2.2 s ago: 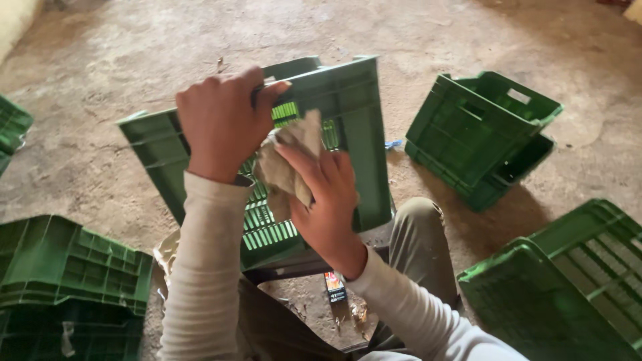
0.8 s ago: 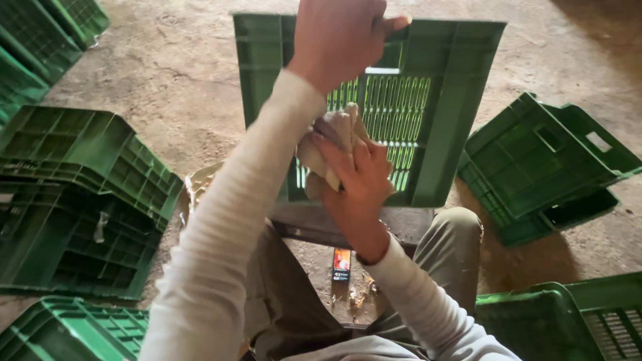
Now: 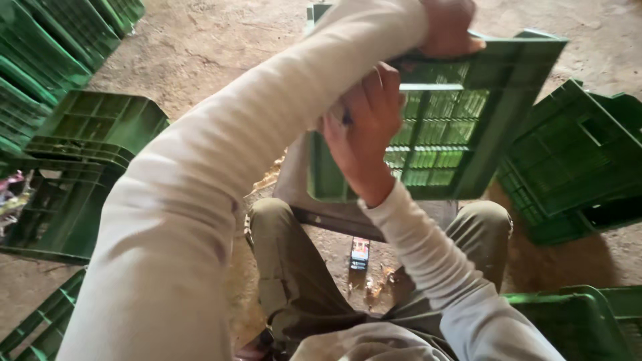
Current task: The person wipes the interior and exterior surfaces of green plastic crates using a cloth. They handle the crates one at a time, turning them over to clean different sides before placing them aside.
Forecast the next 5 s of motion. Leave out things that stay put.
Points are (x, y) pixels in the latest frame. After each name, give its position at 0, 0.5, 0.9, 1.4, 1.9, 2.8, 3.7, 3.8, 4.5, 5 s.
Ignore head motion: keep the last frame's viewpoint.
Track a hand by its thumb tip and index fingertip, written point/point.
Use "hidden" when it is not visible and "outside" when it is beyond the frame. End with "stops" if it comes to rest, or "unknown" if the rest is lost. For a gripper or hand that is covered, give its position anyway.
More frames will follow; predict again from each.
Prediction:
green plastic crate: (426, 115) (408, 104) (376, 117) (374, 105) (372, 108) (489, 115) hidden hidden hidden hidden
beige cloth rag: (346, 108) (347, 218) (408, 237) (498, 223) (448, 228) (469, 256) (593, 341) (584, 274) (582, 271) (506, 226)
left hand: (474, 42)/(437, 47) (460, 96)/(432, 98) (407, 181)/(387, 173) (375, 185)/(369, 175) (392, 188)/(365, 183) (536, 194)/(548, 182) unknown
right hand: (321, 109)/(336, 84) (341, 236)/(335, 214) (409, 242)/(416, 225) (510, 217)/(524, 209) (459, 219)/(473, 192) (509, 265)/(521, 251) (601, 328)/(601, 300) (638, 332)/(633, 299) (618, 303)/(599, 263) (542, 239)/(518, 211)

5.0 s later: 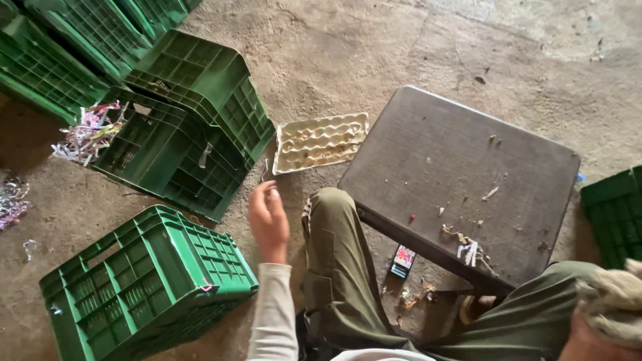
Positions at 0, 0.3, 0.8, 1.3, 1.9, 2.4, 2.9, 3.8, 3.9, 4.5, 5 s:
green plastic crate: (148, 286) (148, 286) (208, 270) (215, 165) (457, 179) (589, 194) (540, 166) (531, 160) (528, 156) (523, 153) (501, 163)
beige cloth rag: (614, 303) (599, 291) (614, 307) (557, 258) outside outside outside outside outside (465, 52) (598, 114)
left hand: (274, 194)/(273, 187) (169, 204)/(157, 208) (185, 238)/(168, 249) (176, 163)/(164, 173) (401, 101)/(406, 114) (400, 61)/(423, 80) (348, 45)/(365, 58) (582, 217)/(582, 168) (582, 216)/(581, 168) (556, 209)/(560, 181) (547, 158)/(552, 138)
right hand: outside/(640, 292) outside/(627, 290) outside (632, 287)/(600, 256) outside outside outside outside outside (456, 66)/(463, 38) (613, 140)/(606, 100)

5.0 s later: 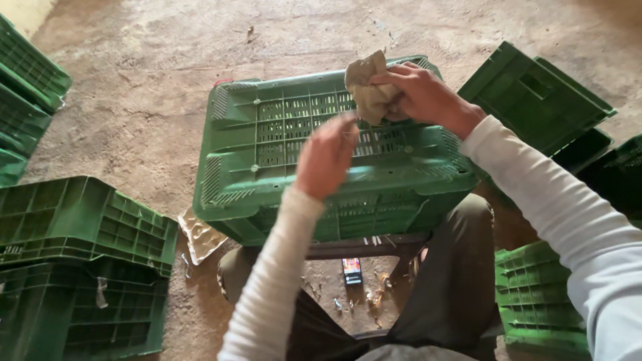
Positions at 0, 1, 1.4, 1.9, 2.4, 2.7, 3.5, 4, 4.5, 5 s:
green plastic crate: (333, 152) (339, 151) (338, 150) (341, 150) (337, 151) (343, 146) (350, 150) (344, 144) (362, 149) (363, 139)
beige cloth rag: (373, 88) (393, 104) (458, 124) (435, 54) (474, 153) (361, 149) (287, 180) (393, 166) (234, 177) (201, 157)
left hand: (355, 134)/(354, 118) (329, 125)/(324, 98) (341, 128)/(323, 99) (343, 128)/(322, 98) (340, 124)/(323, 96) (333, 116)/(324, 97) (224, 141)/(202, 126) (222, 140)/(199, 124) (205, 132)/(229, 129) (201, 143)/(232, 135)
right hand: (393, 100)/(370, 78) (390, 120)/(383, 101) (448, 137)/(458, 109) (425, 43)/(443, 41) (454, 153)/(478, 141) (351, 166)/(354, 147) (282, 184)/(288, 166) (375, 182)/(390, 161) (237, 190)/(232, 174) (205, 151)/(196, 136)

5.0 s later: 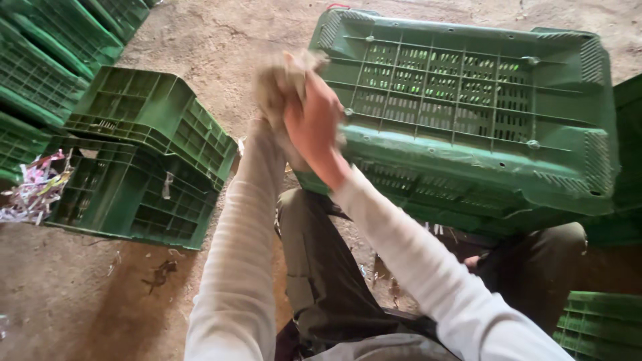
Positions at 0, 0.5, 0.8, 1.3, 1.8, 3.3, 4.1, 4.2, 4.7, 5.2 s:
green plastic crate: (453, 118) (442, 118) (442, 115) (438, 121) (441, 127) (443, 118) (434, 122) (433, 125) (441, 128) (432, 126)
beige cloth rag: (286, 90) (221, 121) (280, 122) (285, 83) (300, 68) (288, 92) (318, 54) (326, 26) (331, 28) (333, 80)
left hand: (283, 76)/(313, 76) (278, 110)/(304, 101) (278, 122)/(303, 106) (274, 129)/(284, 131) (279, 135)/(287, 131) (279, 133)/(285, 130) (275, 138)/(282, 134) (277, 139)/(283, 133) (281, 137)/(286, 134) (272, 137)/(278, 133)
right hand: (292, 85)/(288, 65) (219, 133)/(219, 110) (277, 157)/(265, 118) (277, 78)/(283, 59) (278, 91)/(281, 69) (276, 117)/(268, 87) (308, 67)/(309, 34) (323, 36)/(316, 8) (316, 24)/(331, 2) (319, 91)/(325, 61)

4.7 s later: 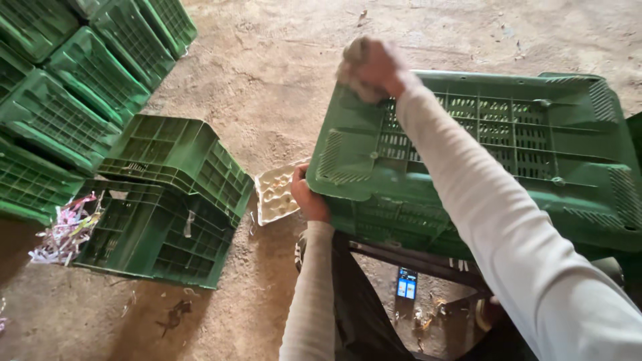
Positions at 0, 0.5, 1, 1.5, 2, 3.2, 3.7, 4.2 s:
green plastic crate: (471, 160) (462, 159) (485, 159) (464, 157) stops
beige cloth rag: (359, 68) (369, 119) (488, 182) (501, 102) (482, 108) (494, 112) (595, 86) (419, 62)
left hand: (314, 170)/(318, 167) (305, 170)/(311, 166) (382, 114)/(388, 102) (427, 130)/(418, 104) (399, 134)/(403, 105) (454, 137)/(454, 105) (453, 138)/(454, 107) (451, 140)/(450, 113)
right hand: (346, 66)/(359, 45) (356, 129)/(361, 102) (476, 191)/(488, 162) (477, 114)/(504, 89) (467, 121)/(467, 105) (481, 129)/(483, 102) (585, 81)/(616, 60) (408, 76)/(408, 53)

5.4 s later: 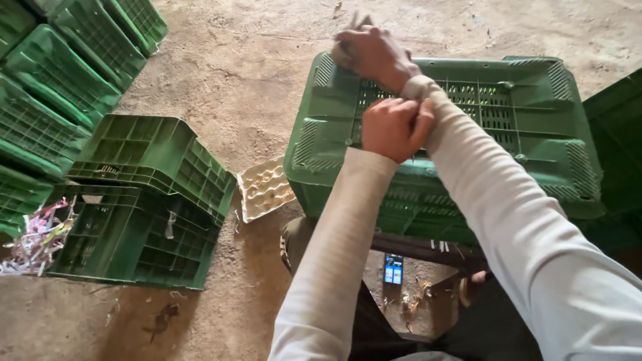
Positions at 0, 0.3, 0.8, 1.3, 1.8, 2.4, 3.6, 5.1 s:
green plastic crate: (441, 145) (434, 149) (424, 147) (433, 153) (441, 145) (447, 154) (442, 149) (438, 146)
beige cloth rag: (356, 45) (452, 46) (379, 52) (316, 47) (280, 170) (330, 70) (558, 142) (556, 175)
left hand: (424, 107)/(412, 126) (424, 107)/(414, 124) (445, 159)/(428, 155) (448, 155)/(439, 136) (456, 149)/(441, 132) (447, 140)/(442, 131) (428, 112)/(421, 119) (278, 85)/(322, 83)
right hand: (349, 57)/(340, 41) (435, 53)/(439, 51) (368, 72)/(353, 47) (322, 67)/(295, 55) (287, 195)/(258, 213) (367, 82)/(330, 75) (562, 175)/(553, 143) (520, 192)/(546, 170)

